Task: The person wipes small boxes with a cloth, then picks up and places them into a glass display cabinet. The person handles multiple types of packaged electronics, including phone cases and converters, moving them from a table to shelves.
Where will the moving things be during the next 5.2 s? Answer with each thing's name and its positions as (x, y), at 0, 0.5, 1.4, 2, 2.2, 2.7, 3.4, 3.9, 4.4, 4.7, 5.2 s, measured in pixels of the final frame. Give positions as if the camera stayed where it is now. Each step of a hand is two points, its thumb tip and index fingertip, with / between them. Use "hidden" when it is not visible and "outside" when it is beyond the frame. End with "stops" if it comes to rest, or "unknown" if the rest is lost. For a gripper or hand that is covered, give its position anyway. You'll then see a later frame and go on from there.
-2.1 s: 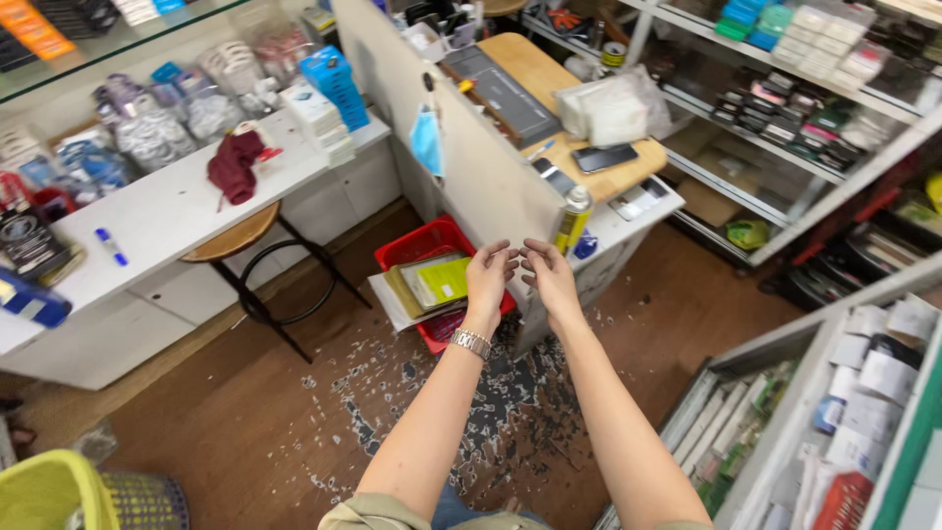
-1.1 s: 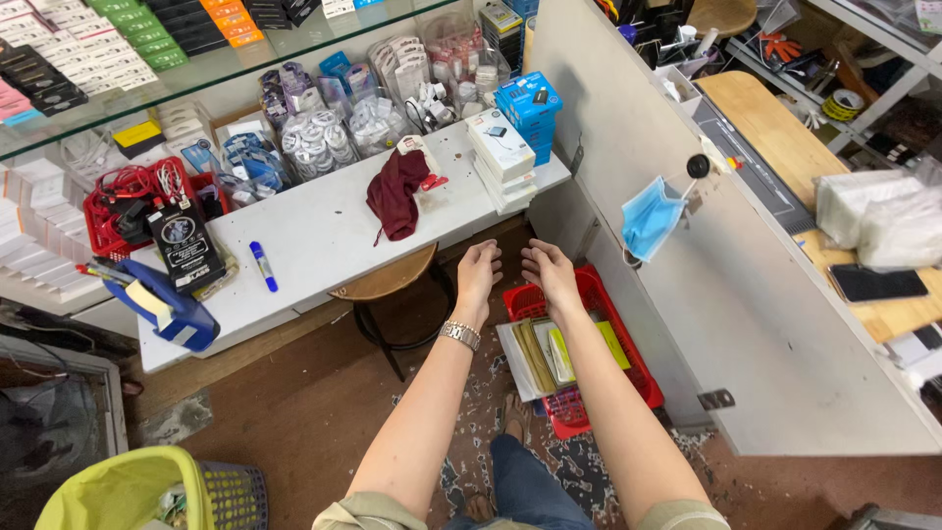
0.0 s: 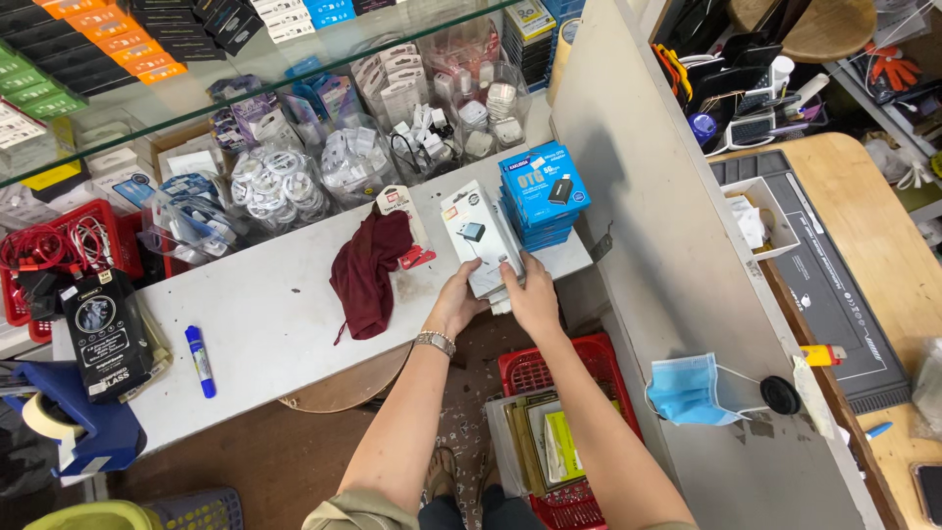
tall stack of white charger boxes: (481, 237) (437, 236) (434, 242) (434, 265) (425, 258) (449, 286) outside outside outside outside outside
left hand: (478, 261)/(492, 260) (445, 272)/(450, 251) (426, 301)/(381, 220) (422, 312)/(407, 239) (419, 292)/(410, 240) (432, 274)/(471, 285) outside outside outside outside outside
right hand: (504, 265)/(524, 251) (510, 257)/(513, 238) (483, 246)/(458, 233) (469, 274)/(459, 266) (466, 252)/(458, 249) (464, 313)/(499, 300) outside outside outside outside outside

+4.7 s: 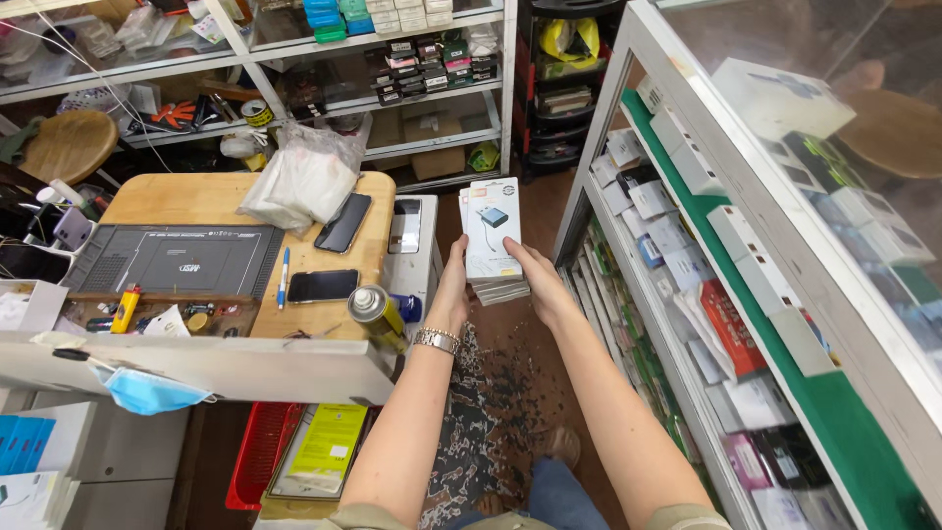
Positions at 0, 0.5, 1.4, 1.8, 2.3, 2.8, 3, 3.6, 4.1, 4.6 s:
tall stack of white charger boxes: (493, 237) (481, 143) (482, 11) outside (467, 7) outside stops
left hand: (461, 238)/(486, 247) (458, 148)/(477, 152) (459, 10)/(467, 27) (465, 3)/(465, 17) (457, 13)/(451, 28) (447, 15)/(445, 19) (445, 12)/(444, 14) (432, 50)/(432, 49) (424, 124)/(424, 122) (404, 208)/(403, 200)
right hand: (511, 243)/(506, 242) (499, 137)/(497, 134) (493, 9)/(494, 21) outside/(487, 1) outside/(477, 5) outside outside (452, 39)/(450, 40) (444, 109)/(437, 107) (418, 197)/(410, 190)

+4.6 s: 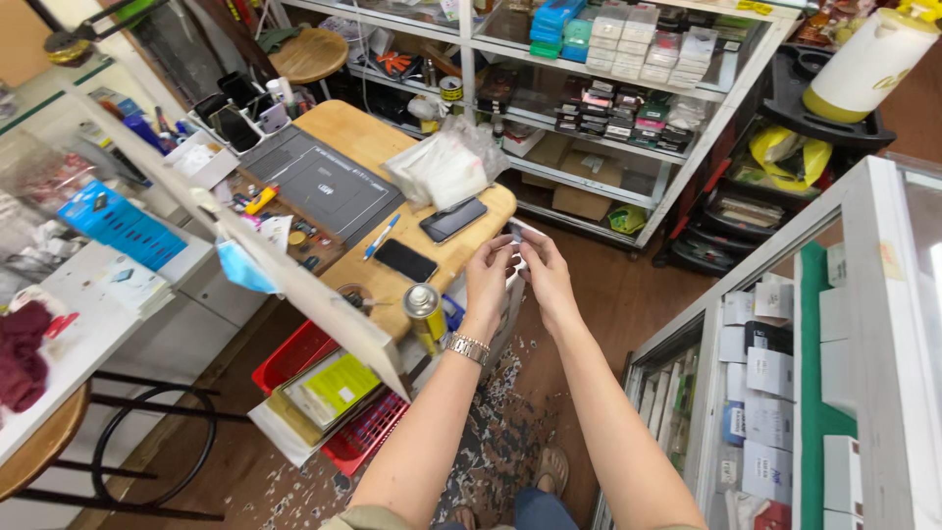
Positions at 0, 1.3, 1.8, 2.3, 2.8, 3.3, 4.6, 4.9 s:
short stack of white charger boxes: (130, 283) (130, 283) (130, 283) (149, 290) (136, 294) (90, 287) (407, 434) (496, 436)
left hand: (507, 249)/(512, 240) (113, 386)/(125, 370) (90, 347)/(92, 343) (138, 306)/(149, 317) (135, 307)/(140, 309) (86, 304)/(100, 299) (385, 432)/(407, 402) (473, 431)/(490, 404)
right hand: (525, 247)/(522, 234) (118, 375)/(119, 356) (109, 320)/(133, 303) (174, 283)/(195, 277) (161, 293)/(172, 287) (109, 290)/(129, 278) (426, 461)/(437, 430) (516, 462)/(523, 435)

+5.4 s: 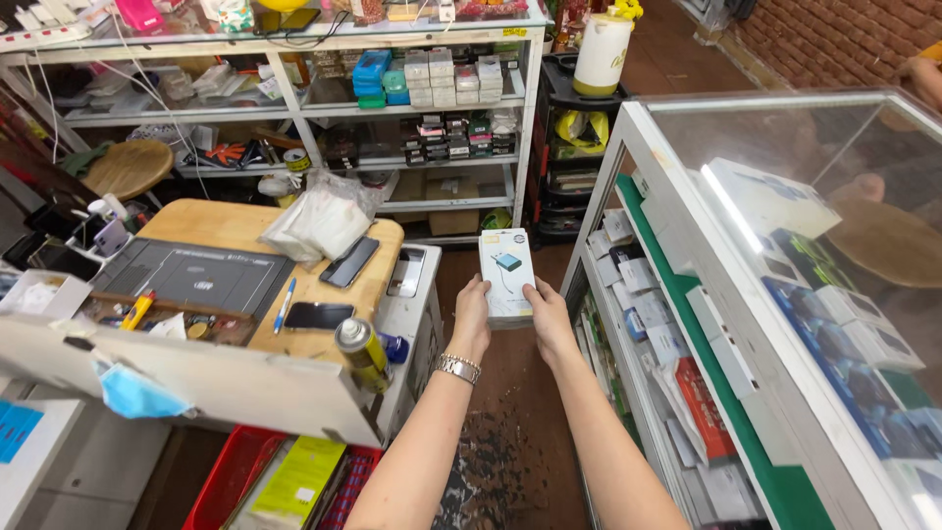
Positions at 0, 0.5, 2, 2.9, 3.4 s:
short stack of white charger boxes: (508, 275) (508, 177) (486, 49) stops
left hand: (487, 282)/(486, 271) (491, 185)/(494, 179) (474, 57)/(473, 59) (466, 65)/(469, 65) (469, 80)/(474, 79)
right hand: (527, 286)/(524, 277) (524, 182)/(521, 180) (494, 51)/(499, 52) (488, 54)/(499, 52) (487, 72)/(491, 68)

